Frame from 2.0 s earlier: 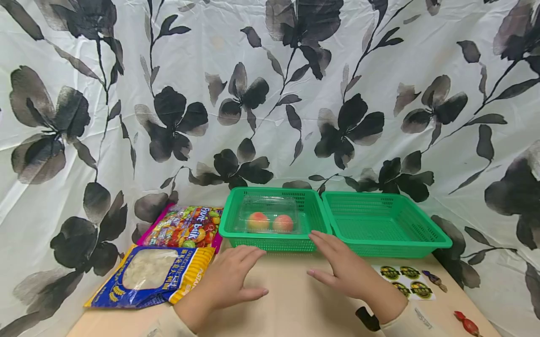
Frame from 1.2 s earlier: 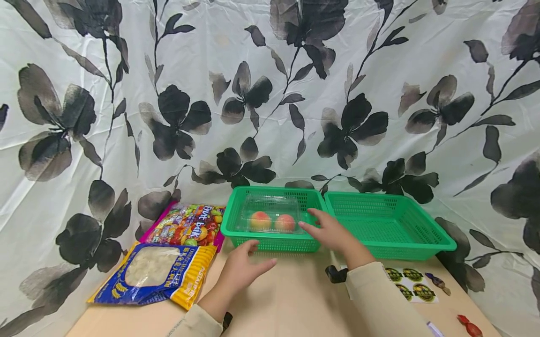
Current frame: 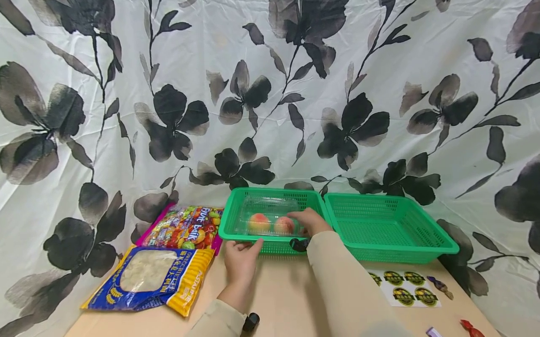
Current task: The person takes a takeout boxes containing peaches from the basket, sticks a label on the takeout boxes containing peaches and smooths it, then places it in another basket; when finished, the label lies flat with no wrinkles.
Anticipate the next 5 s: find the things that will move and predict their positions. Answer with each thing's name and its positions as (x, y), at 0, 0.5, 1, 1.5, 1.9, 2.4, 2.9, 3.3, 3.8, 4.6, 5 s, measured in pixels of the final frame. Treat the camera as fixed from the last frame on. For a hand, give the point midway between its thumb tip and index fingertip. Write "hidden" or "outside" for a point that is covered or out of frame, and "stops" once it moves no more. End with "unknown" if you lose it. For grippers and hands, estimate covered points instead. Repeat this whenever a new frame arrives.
clear plastic takeout box with two peaches: (271, 216) (270, 215) (271, 210) (277, 202) (285, 219) (301, 267) (298, 290) stops
left hand: (250, 240) (249, 240) (249, 240) (249, 239) (247, 240) (249, 238) (247, 238) (247, 239) (247, 243) (257, 285) (261, 295)
right hand: (295, 214) (292, 220) (295, 213) (310, 205) (322, 223) (341, 268) (336, 292) (335, 294) (337, 291) (382, 284) (384, 282)

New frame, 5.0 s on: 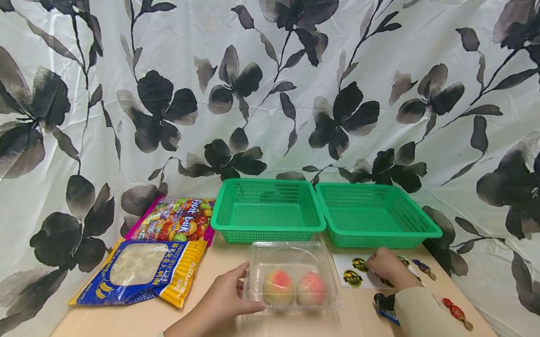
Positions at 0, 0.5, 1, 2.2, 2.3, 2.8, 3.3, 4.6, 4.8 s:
round black and gold label sticker: (360, 265) (360, 265) (362, 263) (332, 257) (324, 258) (296, 259) (293, 260) (291, 266) (292, 265)
left hand: (255, 285) (255, 286) (256, 286) (262, 268) (269, 268) (288, 270) (273, 264) (277, 265) (273, 268)
right hand: (373, 267) (372, 266) (374, 265) (341, 256) (332, 257) (305, 260) (303, 263) (302, 271) (302, 272)

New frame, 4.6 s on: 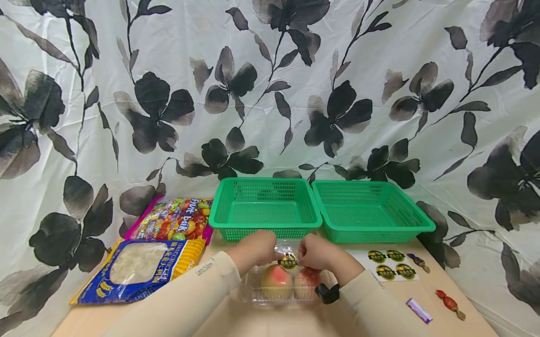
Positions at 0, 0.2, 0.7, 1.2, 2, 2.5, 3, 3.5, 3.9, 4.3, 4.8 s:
clear plastic takeout box with two peaches: (289, 274) (289, 274) (289, 274) (289, 274) (289, 274) (289, 274) (288, 272) (290, 275) (295, 275) (311, 251) (325, 213)
round black and gold label sticker: (288, 261) (289, 261) (287, 259) (287, 259) (287, 259) (287, 259) (288, 259) (291, 262) (296, 262) (311, 238) (327, 201)
left hand: (275, 260) (270, 264) (267, 267) (266, 261) (245, 258) (247, 275) (251, 277) (250, 276) (254, 269) (266, 243) (285, 211)
right hand: (299, 266) (299, 267) (301, 264) (298, 262) (382, 229) (390, 228) stops

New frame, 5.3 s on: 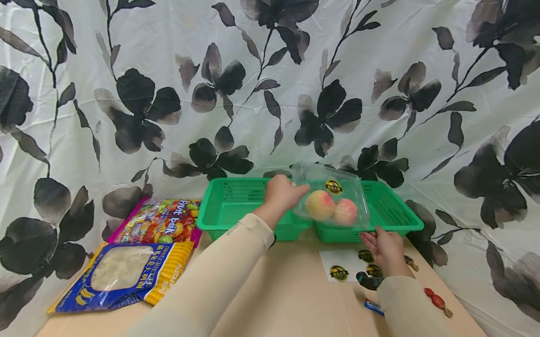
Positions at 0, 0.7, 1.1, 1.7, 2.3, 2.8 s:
clear plastic takeout box with two peaches: (331, 198) (341, 196) (344, 201) (347, 205) (349, 209) (350, 210)
round black and gold label sticker: (333, 187) (345, 187) (346, 192) (352, 197) (349, 200) (346, 202)
left hand: (297, 192) (320, 189) (323, 193) (333, 200) (336, 212) (338, 205)

